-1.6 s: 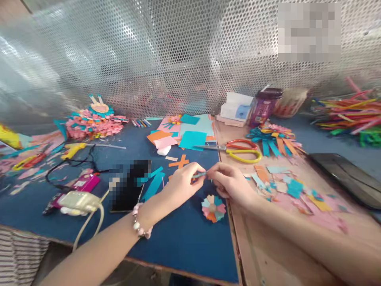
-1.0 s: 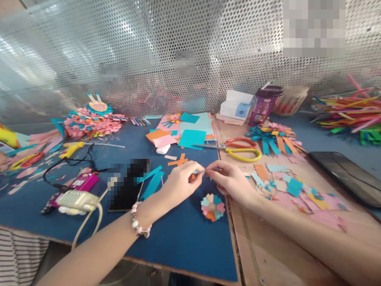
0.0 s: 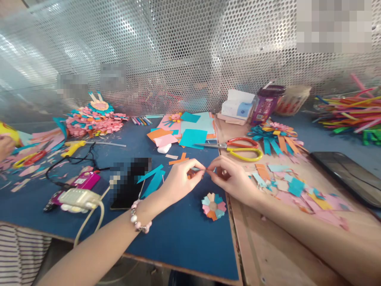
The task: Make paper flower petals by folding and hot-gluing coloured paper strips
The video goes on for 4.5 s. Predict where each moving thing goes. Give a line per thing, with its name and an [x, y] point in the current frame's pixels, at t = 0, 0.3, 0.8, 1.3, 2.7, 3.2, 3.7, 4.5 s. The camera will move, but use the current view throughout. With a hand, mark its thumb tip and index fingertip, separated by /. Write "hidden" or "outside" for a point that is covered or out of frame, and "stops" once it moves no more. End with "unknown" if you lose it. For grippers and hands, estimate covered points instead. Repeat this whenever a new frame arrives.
left hand: [202, 172]/[206, 173] [204, 172]/[207, 172] [203, 172]/[206, 172] [200, 170]/[206, 163] [203, 172]/[207, 168] [203, 174]/[207, 168] [205, 177]/[207, 171] [204, 172]/[205, 172]

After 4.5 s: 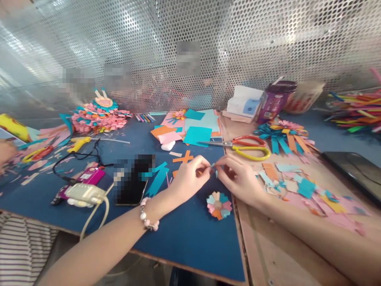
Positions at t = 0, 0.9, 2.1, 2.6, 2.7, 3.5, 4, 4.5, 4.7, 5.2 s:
left hand: [210, 170]/[210, 171] [212, 171]/[211, 172] [213, 172]/[211, 171] [213, 170]/[210, 171] [212, 171]/[211, 172] [213, 175]/[213, 174] [211, 172]/[213, 172] [211, 171]/[214, 168] [212, 171]/[211, 171] [205, 165]/[203, 160]
right hand: [219, 170]/[215, 171] [215, 166]/[214, 170] [215, 166]/[217, 174] [215, 166]/[214, 172] [214, 166]/[214, 172] [215, 168]/[224, 175] [216, 168]/[216, 174] [217, 171]/[217, 176] [218, 171]/[218, 176] [223, 158]/[217, 159]

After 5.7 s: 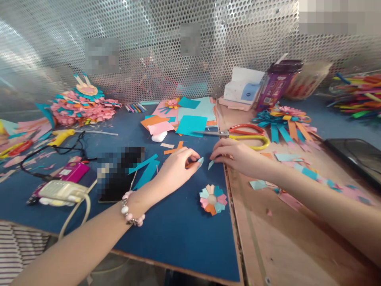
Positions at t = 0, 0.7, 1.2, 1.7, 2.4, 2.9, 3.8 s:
light blue paper petal: [200, 161] [197, 168] [197, 168] [197, 168] [197, 168] [199, 164] [202, 154]
light blue paper petal: [211, 164] [204, 162] [204, 159] [204, 160] [210, 160] [208, 166] [207, 167]
left hand: [199, 163]/[199, 161] [206, 162]/[207, 164] [206, 160]/[205, 159] [202, 158]/[203, 159] [196, 154]/[196, 155] [200, 164]/[199, 159] [202, 156]/[201, 149]
right hand: [214, 158]/[210, 161] [211, 158]/[207, 163] [206, 153]/[209, 161] [208, 154]/[209, 161] [213, 152]/[215, 160] [212, 159]/[216, 165] [205, 160]/[209, 163]

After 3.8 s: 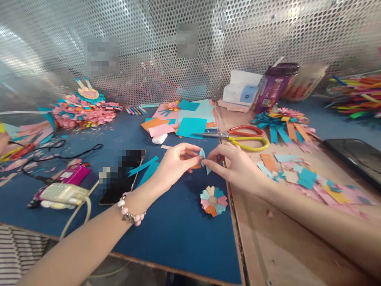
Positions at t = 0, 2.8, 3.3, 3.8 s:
yellow hot glue gun: hidden hidden [87, 100] [90, 52]
right hand: [205, 161]/[209, 164] [194, 244]/[176, 232] [112, 115]/[118, 106] [107, 95]/[116, 109]

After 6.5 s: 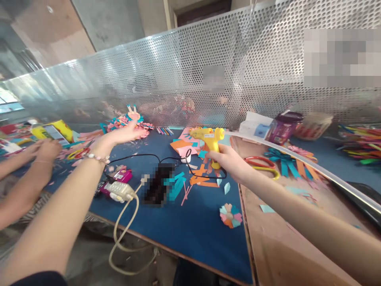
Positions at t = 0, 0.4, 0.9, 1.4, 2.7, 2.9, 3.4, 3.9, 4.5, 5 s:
light blue paper petal: [219, 180] [219, 180] [219, 180] [219, 180] [218, 164] [218, 161] [202, 150] [199, 150] [191, 144] hidden
yellow hot glue gun: [210, 139] [222, 147] [232, 156] [243, 149] [246, 148] [248, 150] [236, 160] [233, 163] stops
right hand: [206, 158]/[206, 154] [212, 163]/[214, 163] [219, 165]/[217, 167] [231, 155]/[229, 154] [231, 157]/[231, 157] [234, 158]/[233, 158] [224, 171]/[222, 168] [223, 175]/[219, 169] [222, 174]/[220, 172] [221, 175]/[220, 176]

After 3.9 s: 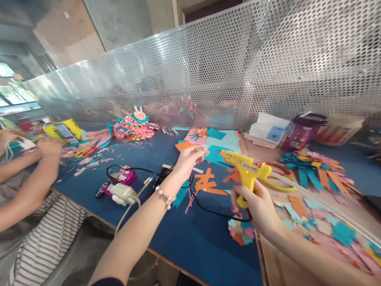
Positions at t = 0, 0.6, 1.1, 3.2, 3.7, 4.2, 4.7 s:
light blue paper petal: [207, 153] [198, 147] hidden [198, 154] [202, 163] [203, 165] [203, 166]
yellow hot glue gun: [246, 170] [246, 171] [244, 172] [233, 188] [231, 191] stops
left hand: [206, 150]/[206, 147] [198, 147]/[197, 144] [172, 157]/[173, 155] [200, 151]/[200, 151] [205, 160]/[203, 159] [207, 162]/[204, 162] [208, 163]/[204, 162]
right hand: [233, 183]/[228, 176] [232, 183]/[230, 180] [231, 184]/[230, 184] [223, 201]/[221, 197] [218, 200]/[218, 202] [220, 199]/[223, 213] [220, 201]/[224, 214]

